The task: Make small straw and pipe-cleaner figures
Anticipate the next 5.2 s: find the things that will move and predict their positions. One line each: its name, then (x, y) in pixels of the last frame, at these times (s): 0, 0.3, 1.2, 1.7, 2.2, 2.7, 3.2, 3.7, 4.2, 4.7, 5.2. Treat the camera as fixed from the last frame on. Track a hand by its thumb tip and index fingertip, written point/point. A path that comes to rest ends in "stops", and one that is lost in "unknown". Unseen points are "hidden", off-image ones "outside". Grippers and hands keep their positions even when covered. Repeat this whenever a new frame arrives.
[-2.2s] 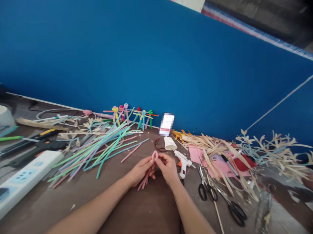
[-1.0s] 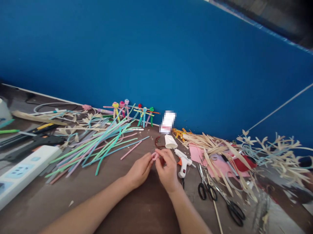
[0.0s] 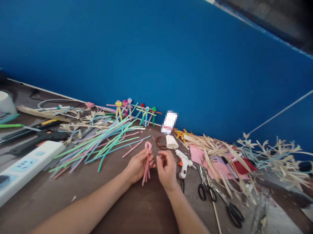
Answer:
pink looped pipe-cleaner bundle: (148, 158) (147, 156) (152, 153) (151, 155) (152, 153) (144, 153) (149, 157) (153, 158) (157, 158) (158, 159) (158, 164)
left hand: (150, 150)/(151, 153) (148, 149)/(147, 150) (151, 151)/(158, 150) (152, 154)/(155, 155) (154, 152)/(157, 156) (145, 146)/(146, 148) (149, 150)/(151, 152) (154, 156)/(157, 158) (155, 160)/(159, 162) (156, 165)/(159, 165) (158, 163)/(158, 159)
right hand: (159, 157)/(158, 155) (149, 162)/(152, 162) (154, 161)/(152, 166) (153, 165)/(152, 170) (152, 164)/(152, 169) (155, 160)/(152, 160) (153, 162)/(150, 162) (154, 163)/(152, 163) (162, 161)/(160, 160) (163, 162)/(161, 162) (165, 159)/(162, 159)

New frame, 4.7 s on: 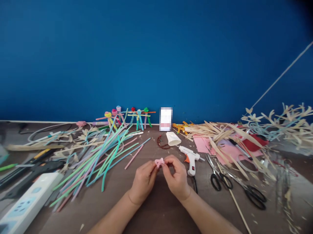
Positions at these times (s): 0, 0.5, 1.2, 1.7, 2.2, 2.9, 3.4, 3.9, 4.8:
pink looped pipe-cleaner bundle: (159, 163) (160, 169) (161, 169) (156, 170) (157, 172) (162, 174) (159, 170) (162, 161) (162, 164)
left hand: (159, 169)/(162, 169) (160, 167)/(160, 163) (160, 167)/(160, 165) (157, 160)/(157, 162) (158, 160)/(157, 159) (165, 167)/(166, 173) (162, 164)/(162, 169) (163, 168)/(165, 167) (163, 168)/(164, 171)
right hand: (164, 165)/(163, 166) (166, 162)/(163, 162) (164, 162)/(161, 165) (166, 157)/(164, 162) (164, 157)/(162, 160) (163, 158)/(163, 161) (164, 161)/(162, 154) (160, 166)/(157, 160) (159, 169)/(155, 160)

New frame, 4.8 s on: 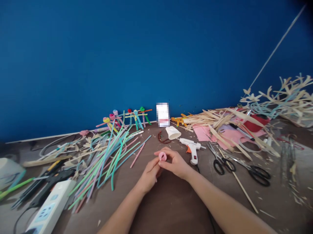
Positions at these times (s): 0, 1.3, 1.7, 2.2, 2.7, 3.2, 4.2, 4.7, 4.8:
pink looped pipe-cleaner bundle: (162, 158) (154, 162) (153, 162) (159, 159) (157, 158) (158, 157) (154, 157) (155, 158) (156, 158)
thin metal wire: hidden (194, 184) (184, 175) (172, 165) (161, 156) (162, 156) (161, 154) (162, 157) (161, 158)
left hand: (164, 161)/(165, 164) (157, 155)/(156, 158) (156, 154)/(155, 157) (161, 157)/(160, 162) (159, 156)/(159, 160) (159, 156)/(158, 157) (155, 153)/(152, 155) (156, 154)/(154, 156) (157, 155)/(156, 157)
right hand: (160, 163)/(155, 156) (199, 171)/(197, 175) (175, 156)/(170, 156) (166, 156)/(160, 156) (165, 158)/(162, 158) (164, 157)/(162, 158) (167, 151)/(163, 154) (166, 154)/(165, 157) (164, 157)/(164, 159)

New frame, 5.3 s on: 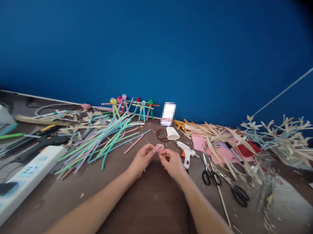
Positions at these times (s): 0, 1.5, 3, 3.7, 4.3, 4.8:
pink looped pipe-cleaner bundle: (156, 151) (155, 152) (158, 149) (165, 163) (158, 149) (152, 150)
thin metal wire: (155, 150) (155, 149) (157, 154) (162, 153) (155, 156) (156, 154)
left hand: (157, 149)/(155, 151) (157, 149)/(156, 150) (154, 149)/(153, 152) (159, 159)/(160, 162) (153, 149)/(153, 151) (155, 147)/(153, 149)
right hand: (160, 156)/(158, 157) (161, 158)/(159, 159) (158, 159)/(160, 162) (165, 150)/(165, 152) (157, 160)/(158, 162) (158, 157)/(159, 151)

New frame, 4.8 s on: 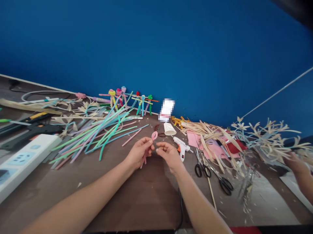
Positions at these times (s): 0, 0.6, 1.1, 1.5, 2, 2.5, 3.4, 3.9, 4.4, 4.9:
pink looped pipe-cleaner bundle: (151, 143) (149, 145) (150, 150) (149, 145) (152, 143) (152, 142) (153, 140) (159, 146) (153, 150) (154, 146)
thin metal wire: (155, 147) (153, 142) (157, 143) (156, 141) (155, 145) (155, 145) (156, 146) (159, 149) (158, 148) (158, 146)
left hand: (154, 141)/(152, 142) (153, 141)/(152, 142) (154, 142)/(151, 143) (153, 140)/(151, 141) (153, 142)/(153, 143) (153, 153)/(154, 155) (153, 142)/(152, 145) (158, 147)/(157, 148) (157, 147)/(155, 149) (158, 147)/(158, 149)
right hand: (157, 150)/(157, 145) (156, 143)/(154, 143) (160, 143)/(156, 143) (167, 140)/(161, 138) (159, 147)/(157, 149) (159, 151)/(159, 154) (159, 148)/(159, 153) (160, 151)/(156, 153) (161, 152)/(158, 153) (163, 146)/(162, 137)

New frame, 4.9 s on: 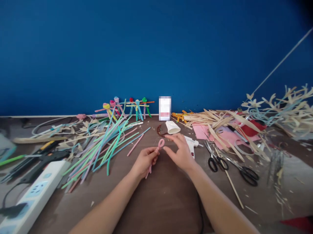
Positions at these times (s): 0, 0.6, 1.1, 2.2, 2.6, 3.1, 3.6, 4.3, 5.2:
pink looped pipe-cleaner bundle: (157, 150) (159, 152) (163, 148) (157, 154) (156, 153) (157, 157) (157, 157) (152, 152) (156, 150)
thin metal wire: (161, 149) hidden hidden (153, 144) (154, 144) (159, 149) (160, 150) (156, 143) hidden
left hand: (161, 150)/(162, 152) (161, 153)/(166, 154) (160, 150)/(163, 151) (159, 149)/(160, 151) (158, 148)/(159, 147) (159, 149)/(159, 150) (159, 149)/(158, 151) (153, 145)/(152, 145) (156, 147)/(156, 145)
right hand: (165, 149)/(163, 138) (163, 148)/(161, 151) (162, 148)/(160, 143) (168, 144)/(166, 144) (165, 145)/(164, 143) (164, 149)/(161, 150) (164, 151)/(161, 152) (163, 150)/(162, 144) (158, 157)/(159, 158)

